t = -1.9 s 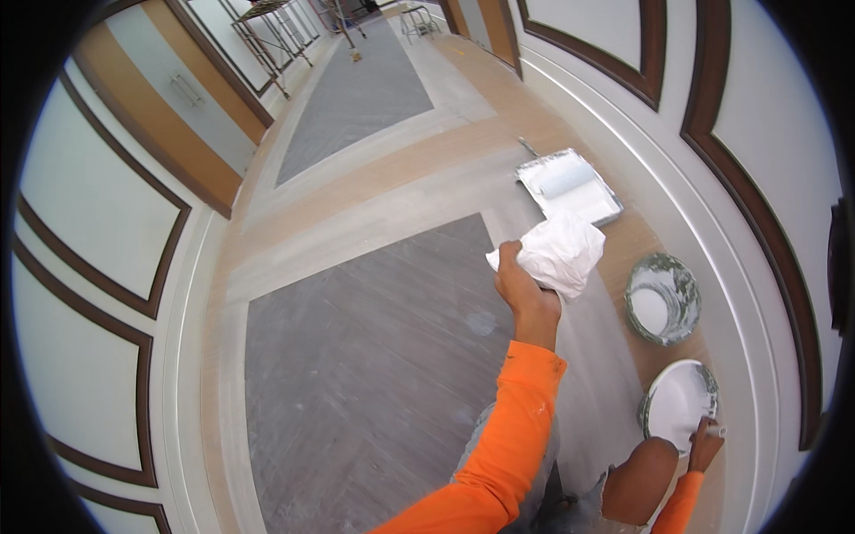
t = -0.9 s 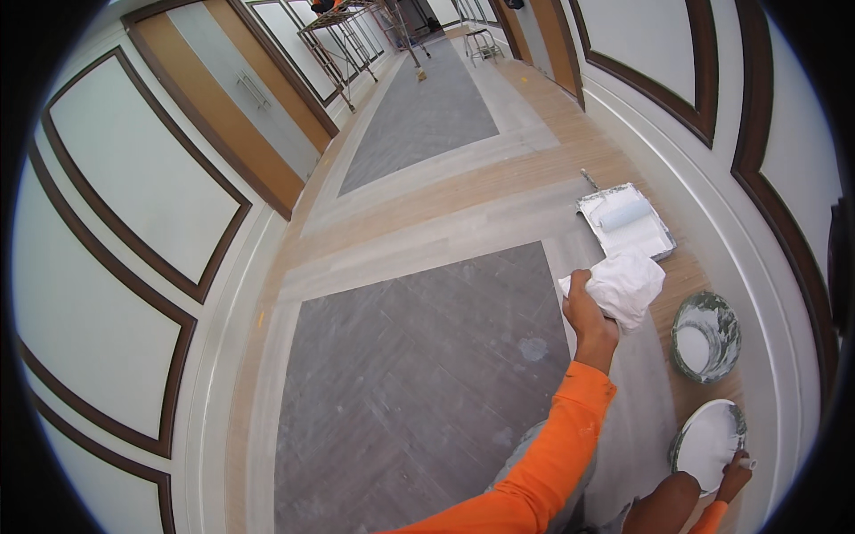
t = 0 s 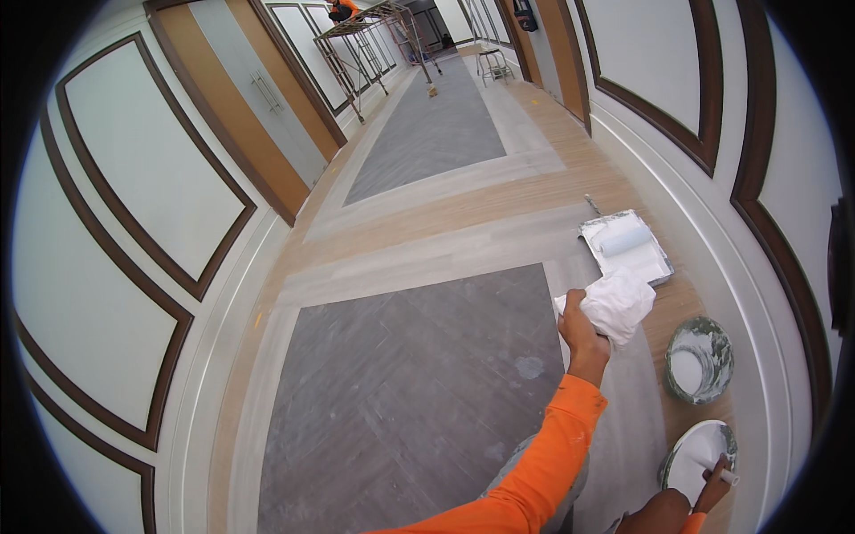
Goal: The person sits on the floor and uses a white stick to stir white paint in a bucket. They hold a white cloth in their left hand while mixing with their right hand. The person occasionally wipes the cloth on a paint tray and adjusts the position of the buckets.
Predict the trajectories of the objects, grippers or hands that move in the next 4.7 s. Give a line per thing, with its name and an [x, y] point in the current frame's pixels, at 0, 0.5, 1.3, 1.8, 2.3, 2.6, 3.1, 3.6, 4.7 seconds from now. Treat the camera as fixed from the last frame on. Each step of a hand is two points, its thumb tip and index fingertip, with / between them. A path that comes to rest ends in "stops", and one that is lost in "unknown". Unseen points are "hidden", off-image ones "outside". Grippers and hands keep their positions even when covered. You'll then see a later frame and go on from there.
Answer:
white cloth: [616, 303] [677, 320] [640, 401] [649, 402] [644, 398] [641, 392] stops
white stirring stick: [716, 471] [711, 498] [733, 473] [733, 471] [725, 465] [720, 483] [716, 487] [724, 486] [713, 488]
left hand: [584, 290]/[587, 285] [671, 268]/[589, 99] [647, 365]/[642, 355] [660, 367]/[656, 356] [653, 362]/[649, 352] [646, 354]/[641, 347] [647, 356]/[641, 348] stops
right hand: [723, 460]/[721, 459] [715, 486]/[710, 485] [733, 465]/[733, 467] [733, 461]/[732, 461] [732, 454]/[729, 456] [719, 474]/[717, 479] [720, 478]/[718, 485] [728, 476]/[723, 481] [713, 478]/[709, 482]

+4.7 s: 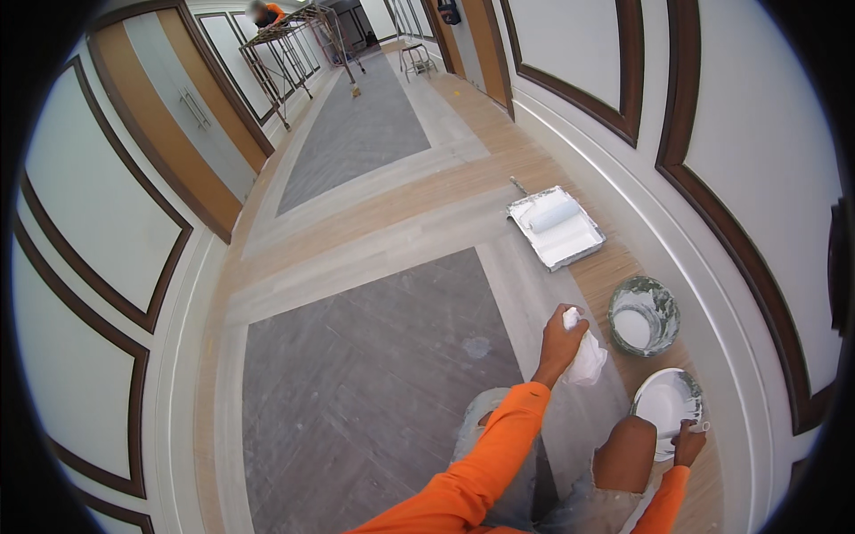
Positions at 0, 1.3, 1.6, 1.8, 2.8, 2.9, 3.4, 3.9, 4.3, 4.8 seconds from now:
white cloth: [585, 355] [594, 358] [587, 355] [596, 358] stops
white stirring stick: [689, 430] [695, 411] [676, 417] [695, 415] [719, 409] [705, 408] [706, 419] [707, 427] [703, 435] [704, 426]
left hand: [584, 322]/[580, 314] [594, 325]/[595, 314] [590, 322]/[590, 312] [594, 324]/[596, 313] [596, 325]/[597, 315] stops
right hand: [687, 421]/[683, 425] [699, 402]/[697, 404] [685, 408]/[682, 410] [699, 406]/[697, 409] [732, 397]/[727, 399] [715, 399]/[711, 401] [703, 417]/[708, 414] [713, 413]/[711, 413] [709, 423]/[710, 418] [705, 421]/[707, 418]

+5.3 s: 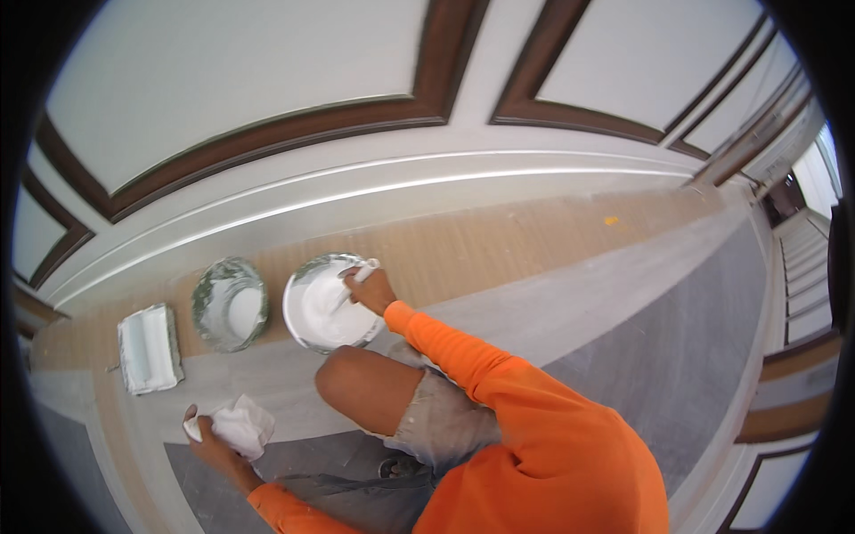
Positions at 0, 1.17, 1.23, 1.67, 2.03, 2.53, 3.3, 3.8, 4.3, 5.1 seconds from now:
white cloth: [240, 427] [262, 414] [264, 415] [271, 416] [271, 414] [270, 409] [272, 404] stops
white stirring stick: [351, 284] [404, 271] [404, 267] [398, 266] [393, 269] [401, 276] [400, 259] [393, 277] [404, 259] [389, 267]
left hand: [225, 406]/[215, 391] [230, 400]/[219, 385] [228, 403]/[217, 388] [234, 405]/[223, 390] [236, 401]/[226, 387] [238, 393]/[228, 384] [239, 389]/[230, 377] [238, 388]/[229, 377] [244, 385]/[234, 373] [255, 365]/[243, 358]
right hand: [385, 269]/[387, 273] [388, 270]/[386, 269] [399, 258]/[398, 256] [393, 262]/[391, 260] [393, 258]/[390, 255] [393, 267]/[389, 268] [393, 248]/[393, 248] [390, 262]/[388, 265] [396, 247]/[400, 251] [400, 249]/[400, 238]

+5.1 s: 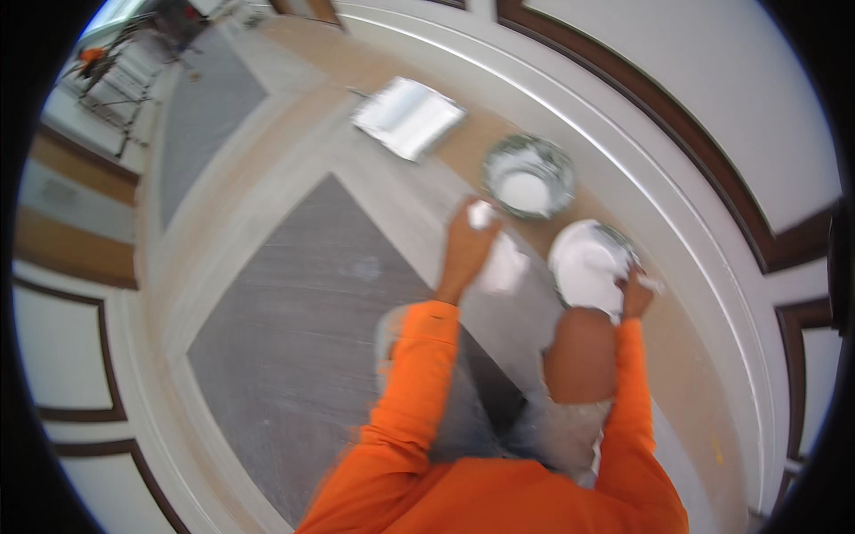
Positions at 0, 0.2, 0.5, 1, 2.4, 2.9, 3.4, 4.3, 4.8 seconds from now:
white cloth: [501, 260] [510, 263] [516, 266] [535, 253] [487, 254] [437, 252] [457, 244] [439, 279] [536, 377]
white stirring stick: [633, 276] [642, 297] [655, 294] [670, 281] [733, 254] [632, 280] [655, 300] [569, 240] [416, 235]
green bucket full of white paint: [593, 268] [593, 268] [593, 268] [593, 268] [593, 268] [593, 268] [593, 268] [595, 282] [541, 242]
left hand: [525, 222]/[522, 206] [515, 225]/[510, 209] [517, 224]/[513, 210] [522, 220]/[517, 204] [480, 213]/[481, 197] [423, 217]/[425, 199] [441, 209]/[441, 193] [429, 235]/[439, 234] [545, 235]/[569, 250]
right hand: [653, 277]/[659, 270] [648, 286]/[645, 285] [657, 276]/[652, 280] [651, 283]/[658, 273] [772, 228]/[761, 219] [659, 285]/[657, 275] [659, 307]/[656, 307] [665, 253]/[641, 266] [601, 217]/[591, 234]

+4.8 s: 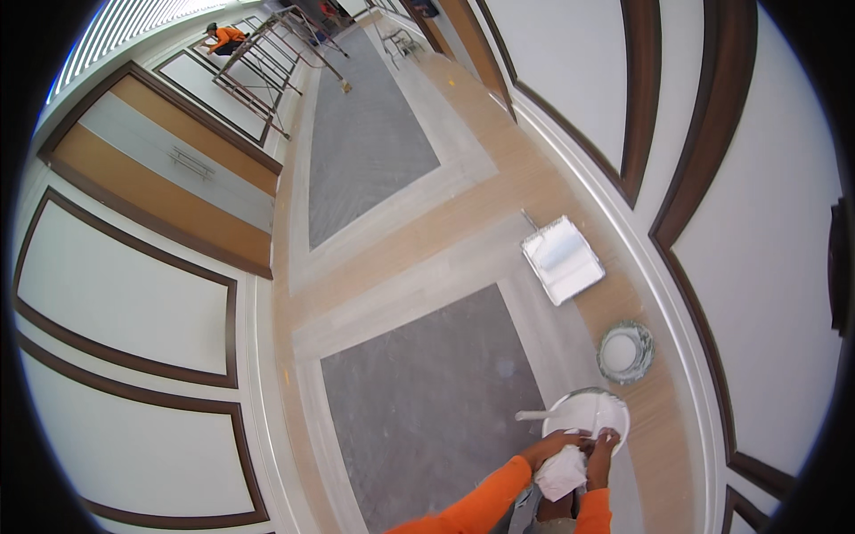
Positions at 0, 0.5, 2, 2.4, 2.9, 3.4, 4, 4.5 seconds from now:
white cloth: [561, 471] [493, 434] [391, 235] [389, 227] [391, 224] [394, 215] stops
white stirring stick: [545, 415] [441, 399] [420, 226] [418, 225] [424, 223] [426, 225] stops
green bucket full of white paint: [586, 423] [504, 396] [425, 239] [421, 237] [431, 233] [435, 228] [444, 223] [443, 227]
paint tray with white paint: [562, 260] [562, 260] [562, 260] [562, 260] [559, 290] [560, 284] [562, 286] [547, 281]
pale blue paint roller: [561, 252] [561, 252] [561, 252] [561, 252] [557, 283] [554, 277] [557, 281] [541, 279]
left hand: [580, 438]/[590, 437] [492, 396]/[500, 401] [396, 222]/[398, 223] [397, 215]/[399, 217] [400, 210]/[404, 211] [408, 202]/[411, 204] [412, 198]/[418, 200] [412, 199]/[419, 202]
right hand: [605, 430]/[603, 430] [496, 410]/[505, 400] [538, 242]/[526, 241] [538, 244]/[539, 244] [522, 298]/[519, 302] [518, 289]/[517, 290] [524, 300]/[523, 299] [507, 306]/[511, 308]

